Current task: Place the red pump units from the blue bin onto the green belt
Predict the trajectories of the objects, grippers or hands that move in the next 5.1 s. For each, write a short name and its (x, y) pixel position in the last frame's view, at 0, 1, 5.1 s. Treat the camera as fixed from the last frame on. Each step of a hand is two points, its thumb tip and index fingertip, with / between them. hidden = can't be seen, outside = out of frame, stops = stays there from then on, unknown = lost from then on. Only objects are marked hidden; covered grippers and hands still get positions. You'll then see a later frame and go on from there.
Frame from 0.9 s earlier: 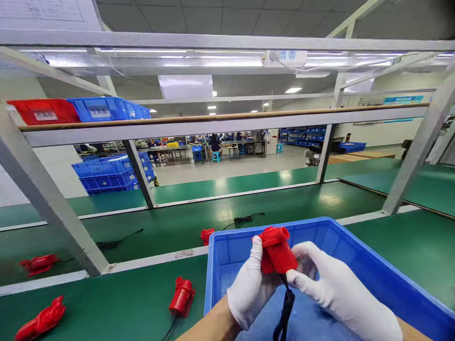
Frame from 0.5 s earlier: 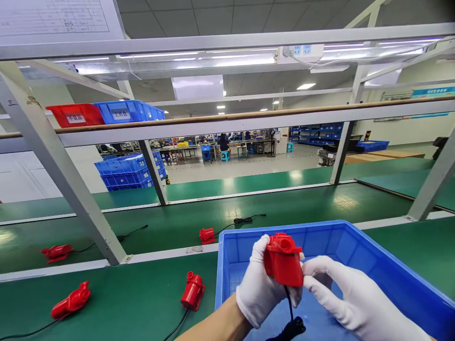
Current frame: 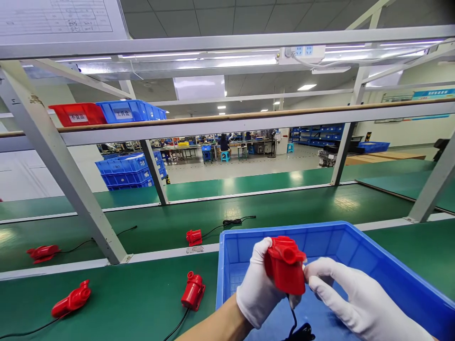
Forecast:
red pump with black cord: (286, 264) (314, 267) hidden
left hand: (269, 236)/(293, 253) (306, 276)/(273, 231) unknown
right hand: (309, 282)/(303, 286) (338, 289)/(318, 272) unknown

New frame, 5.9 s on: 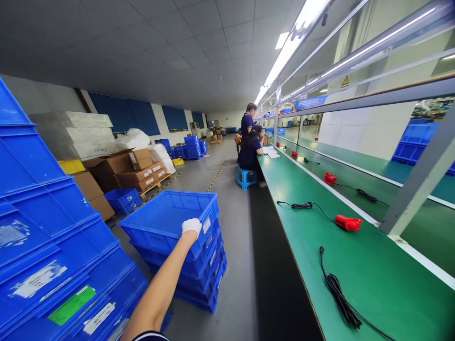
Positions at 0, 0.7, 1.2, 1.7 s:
empty blue bin: (171, 223) (185, 214) hidden hidden
left hand: (205, 224)/(201, 221) (262, 233)/(260, 225) unknown

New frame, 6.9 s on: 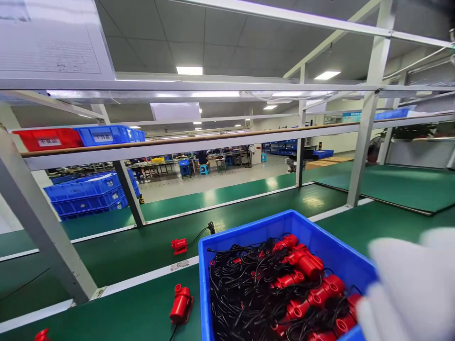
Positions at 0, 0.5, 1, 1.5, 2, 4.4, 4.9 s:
red pump with black cord: (307, 262) (307, 262) (303, 265) (292, 243) (255, 239) (206, 230) (206, 230)

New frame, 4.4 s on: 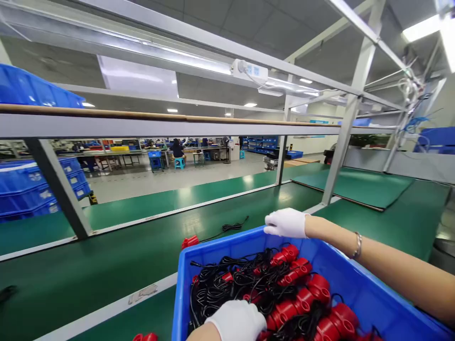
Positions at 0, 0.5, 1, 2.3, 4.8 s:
red pump with black cord: (284, 256) (285, 255) (293, 254) (233, 272) (205, 239)
left hand: outside/(259, 334) outside/(269, 330) unknown
right hand: (265, 229)/(270, 229) (300, 270)/(304, 265) (303, 263)/(314, 262) (261, 275)/(277, 297) (217, 224)/(222, 220)

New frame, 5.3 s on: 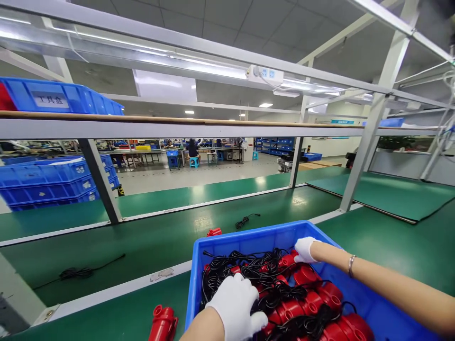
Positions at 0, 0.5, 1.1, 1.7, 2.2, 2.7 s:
red pump with black cord: (291, 248) (291, 237) (259, 267) (282, 282) (290, 308) (300, 239)
left hand: (267, 320)/(257, 301) (279, 265)/(261, 239) (235, 242)/(267, 245) (273, 279)/(269, 252) (295, 338)/(251, 258) (262, 269)/(266, 274)

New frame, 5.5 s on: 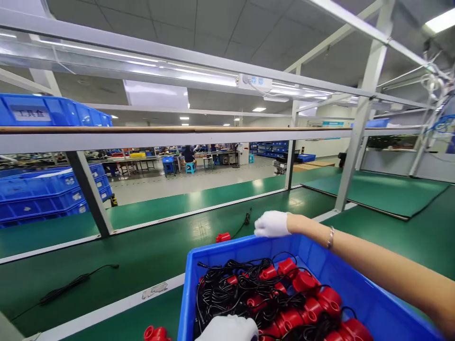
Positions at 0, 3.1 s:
left hand: outside (267, 313)/(258, 281)

